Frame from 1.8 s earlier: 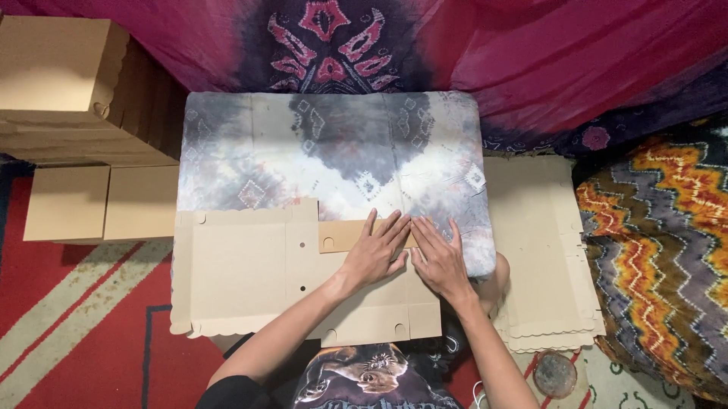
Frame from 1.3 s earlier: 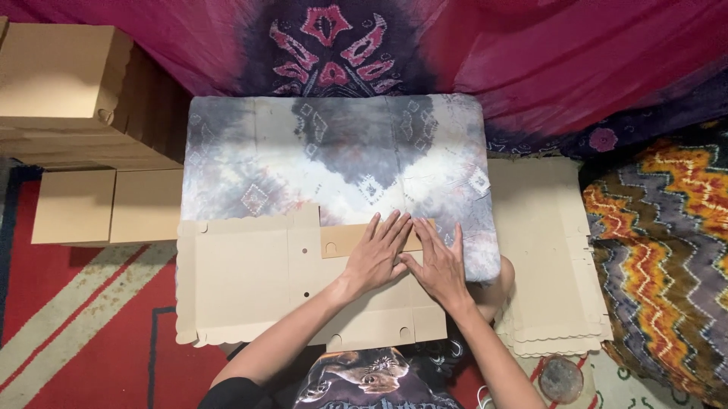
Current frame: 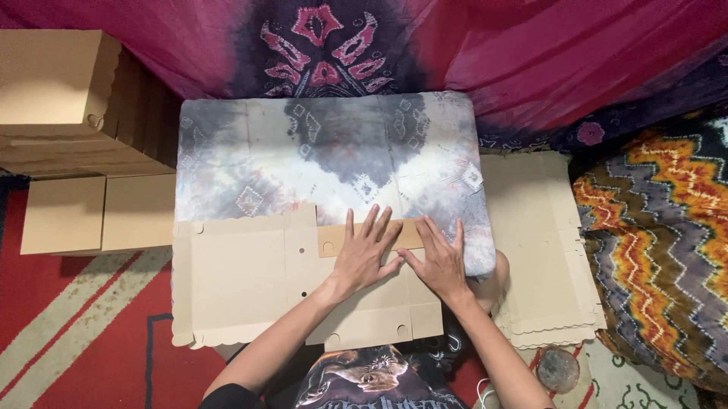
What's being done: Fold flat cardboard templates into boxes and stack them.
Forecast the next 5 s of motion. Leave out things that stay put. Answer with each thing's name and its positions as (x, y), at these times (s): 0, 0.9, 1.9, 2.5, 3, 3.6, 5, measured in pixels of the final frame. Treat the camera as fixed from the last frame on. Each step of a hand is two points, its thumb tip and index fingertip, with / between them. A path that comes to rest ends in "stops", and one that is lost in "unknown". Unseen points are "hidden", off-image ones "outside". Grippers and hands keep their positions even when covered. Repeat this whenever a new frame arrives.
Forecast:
left hand: (406, 260)/(402, 224) (393, 261)/(382, 222) (410, 262)/(407, 222) (374, 265)/(361, 227) (334, 271)/(315, 231) (338, 268)/(320, 230) (309, 259)/(292, 227)
right hand: (396, 251)/(414, 221) (407, 248)/(429, 219) (399, 248)/(407, 220) (407, 245)/(420, 222) (409, 247)/(423, 223) (393, 243)/(401, 225) (396, 247)/(402, 224)

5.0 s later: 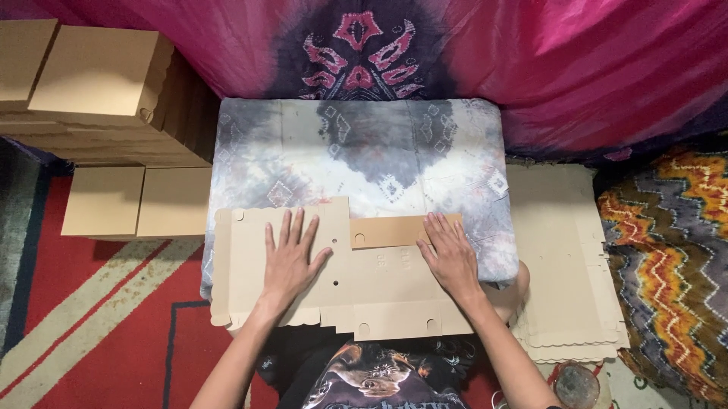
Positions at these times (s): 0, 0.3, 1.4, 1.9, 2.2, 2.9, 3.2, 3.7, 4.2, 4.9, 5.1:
flat cardboard box template: (341, 265) (340, 266) (369, 261) (367, 265) (368, 268) (375, 265) (377, 267) (377, 273) (374, 277) stops
left hand: (333, 248)/(318, 217) (311, 245)/(291, 217) (356, 239)/(345, 207) (321, 233)/(311, 205) (313, 233)/(290, 201) (317, 242)/(309, 221) (315, 239)/(305, 217) (286, 243)/(295, 229) (316, 256)/(314, 230) (303, 249)/(288, 225) (302, 251)/(287, 226)
right hand: (417, 242)/(423, 220) (411, 241)/(418, 221) (394, 245)/(399, 219) (360, 235)/(364, 212) (351, 233)/(364, 195) (357, 254)/(361, 226) (349, 256)/(352, 226) (347, 256)/(351, 214) (311, 273)/(310, 236) (346, 260)/(348, 228) (347, 261)/(351, 228)

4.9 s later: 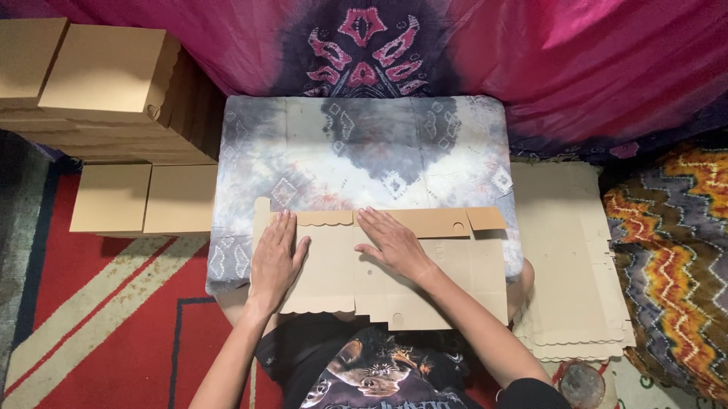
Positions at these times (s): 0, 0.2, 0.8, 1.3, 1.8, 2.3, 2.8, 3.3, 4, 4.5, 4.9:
left hand: (310, 239)/(295, 215) (309, 240)/(294, 216) (324, 247)/(314, 219) (318, 243)/(305, 216) (310, 244)/(293, 219) (315, 244)/(300, 218) (317, 243)/(307, 219) (318, 246)/(308, 221) (304, 240)/(288, 220) (299, 239)/(277, 220) (305, 243)/(284, 219)
right hand: (353, 250)/(355, 218) (354, 251)/(358, 218) (316, 256)/(314, 223) (327, 249)/(325, 221) (367, 245)/(365, 221) (359, 248)/(356, 215) (328, 258)/(324, 226) (313, 262)/(310, 229) (354, 261)/(350, 221) (380, 260)/(376, 220) (367, 248)/(358, 218)

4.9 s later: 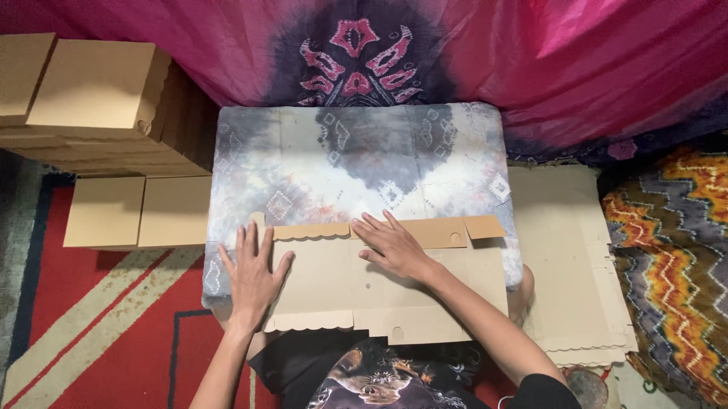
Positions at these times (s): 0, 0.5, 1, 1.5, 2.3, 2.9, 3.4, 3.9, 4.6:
left hand: (294, 252)/(273, 228) (309, 260)/(301, 232) (303, 260)/(290, 230) (303, 258)/(287, 229) (312, 261)/(296, 228) (322, 262)/(314, 228) (318, 259)/(312, 225) (309, 251)/(289, 223) (296, 246)/(268, 221)
right hand: (356, 256)/(348, 225) (306, 268)/(295, 243) (313, 266)/(307, 235) (348, 262)/(347, 231) (352, 257)/(344, 225) (316, 269)/(312, 232) (305, 260)/(314, 227) (335, 253)/(351, 219) (398, 241)/(415, 210)

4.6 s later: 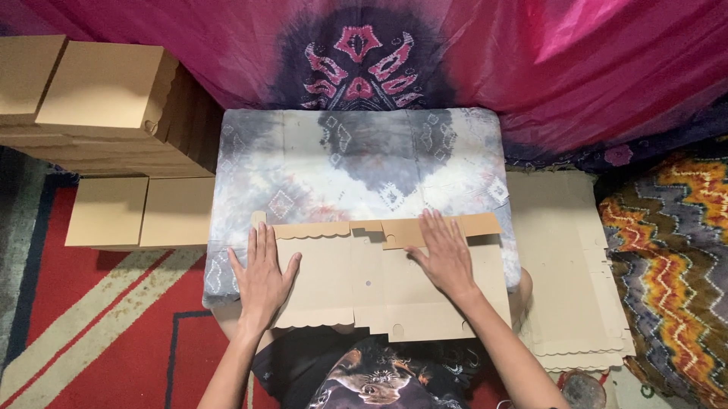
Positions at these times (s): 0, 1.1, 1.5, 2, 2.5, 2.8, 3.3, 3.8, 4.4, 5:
left hand: (300, 252)/(272, 228) (352, 261)/(339, 225) (358, 259)/(353, 228) (352, 256)/(342, 224) (326, 255)/(308, 228) (300, 258)/(276, 231) (317, 256)/(292, 227) (341, 261)/(326, 225) (357, 250)/(346, 218) (350, 246)/(333, 213)
right hand: (402, 249)/(419, 218) (364, 249)/(375, 221) (356, 256)/(359, 236) (349, 261)/(354, 231) (393, 250)/(400, 225) (415, 247)/(424, 223) (382, 244)/(388, 221) (362, 253)/(362, 228) (363, 249)/(364, 222) (402, 239)/(412, 217)

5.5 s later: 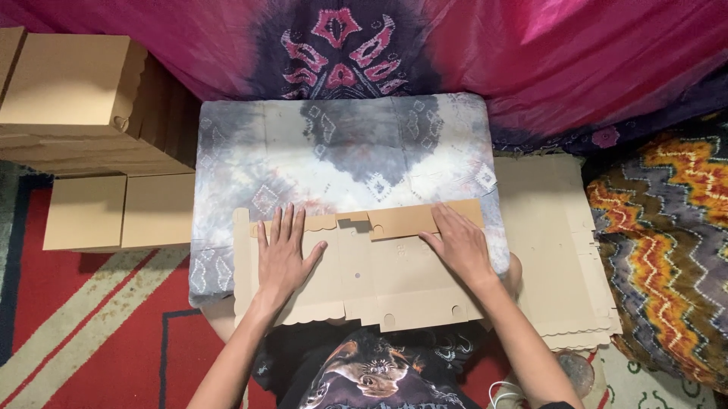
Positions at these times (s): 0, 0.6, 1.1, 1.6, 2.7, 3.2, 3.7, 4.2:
flat cardboard box template: (363, 265) (362, 263) (349, 251) (343, 225) (325, 209) (331, 208) (349, 219) (349, 211)
left hand: (327, 244)/(303, 211) (289, 235)/(278, 212) (274, 194)/(266, 175) (333, 288)/(338, 275) (304, 304)/(327, 279) (342, 312)/(345, 293) (326, 331)/(335, 296) (338, 308)/(328, 288)
right hand: (420, 235)/(432, 209) (432, 235)/(448, 200) (437, 214)/(434, 201) (441, 201)/(447, 201) (402, 267)/(437, 226) (423, 258)/(433, 230) (426, 302)/(442, 244) (427, 298)/(415, 286)

